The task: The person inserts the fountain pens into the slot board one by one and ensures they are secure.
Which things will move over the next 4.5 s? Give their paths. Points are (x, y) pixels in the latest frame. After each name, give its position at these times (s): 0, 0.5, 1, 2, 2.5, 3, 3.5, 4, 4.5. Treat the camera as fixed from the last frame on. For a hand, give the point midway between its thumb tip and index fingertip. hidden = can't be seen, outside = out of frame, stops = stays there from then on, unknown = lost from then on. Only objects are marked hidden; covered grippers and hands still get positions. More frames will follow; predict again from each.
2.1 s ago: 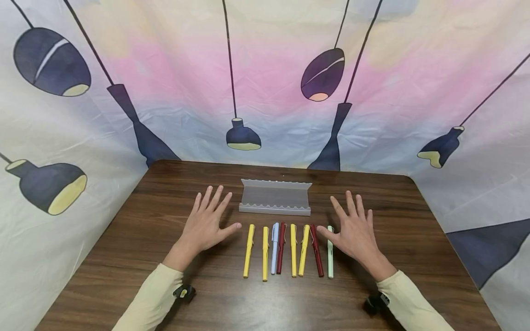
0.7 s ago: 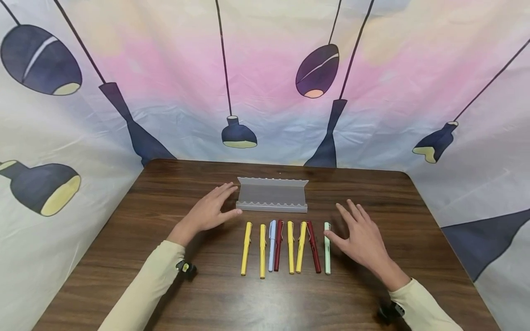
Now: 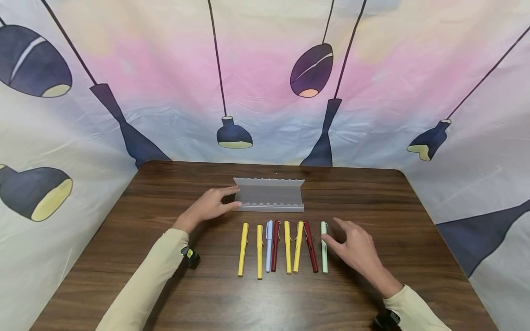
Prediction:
mint green fountain pen: (325, 247) (325, 247) (324, 247) (327, 248) (333, 235) (331, 222) (326, 210) (317, 199) (309, 190)
right hand: (323, 228) (318, 231) (316, 230) (320, 230) (324, 217) (320, 206) (316, 196) (311, 186) (303, 173)

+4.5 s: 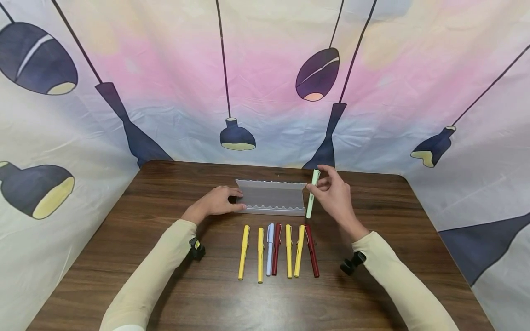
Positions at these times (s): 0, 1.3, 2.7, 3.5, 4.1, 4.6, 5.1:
mint green fountain pen: (312, 194) (302, 190) stops
right hand: (306, 176) (295, 175) (297, 178) (308, 204) (303, 227) (300, 233) (298, 233)

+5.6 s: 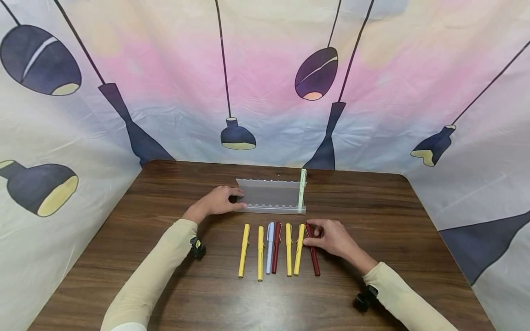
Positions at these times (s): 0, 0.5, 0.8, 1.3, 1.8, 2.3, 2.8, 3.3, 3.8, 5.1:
dark red fountain pen: (313, 249) (316, 250) (317, 250) (318, 249) (319, 242) (317, 230) (309, 215) (304, 201) (299, 191) (295, 189)
right hand: (298, 233) (300, 233) (304, 231) (306, 229) (309, 222) (306, 208) (300, 196) (298, 184) (295, 175) (290, 177)

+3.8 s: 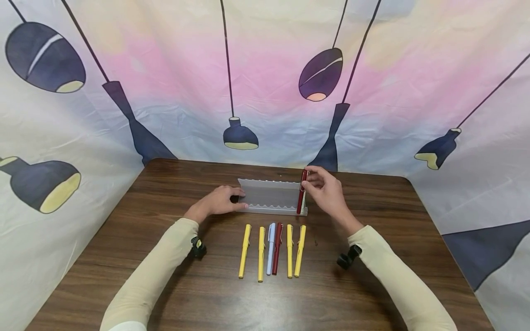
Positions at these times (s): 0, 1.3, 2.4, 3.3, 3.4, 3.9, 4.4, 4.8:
right hand: (297, 176) (292, 178) (292, 175) (301, 187) (302, 191) (302, 210) (298, 225) (295, 230)

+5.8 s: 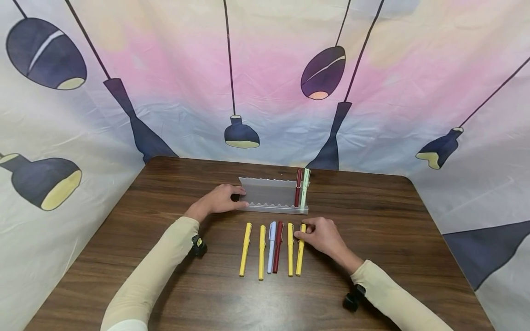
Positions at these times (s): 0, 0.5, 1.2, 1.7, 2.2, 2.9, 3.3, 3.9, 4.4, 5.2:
yellow fountain pen: (301, 249) (302, 250) (308, 246) (309, 241) (311, 228) (302, 206) (297, 194) (293, 185) stops
right hand: (292, 229) (294, 231) (298, 226) (300, 219) (300, 206) (295, 185) (291, 176) (288, 168) (286, 171) (285, 173)

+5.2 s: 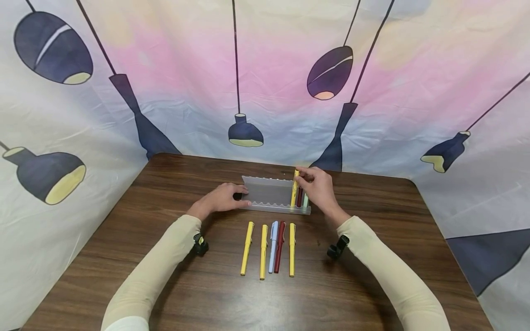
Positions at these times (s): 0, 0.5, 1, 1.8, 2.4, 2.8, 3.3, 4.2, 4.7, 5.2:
right hand: (289, 173) (288, 172) (290, 171) (295, 196) (291, 217) (288, 224) (285, 227) (282, 228) (283, 229) (286, 226)

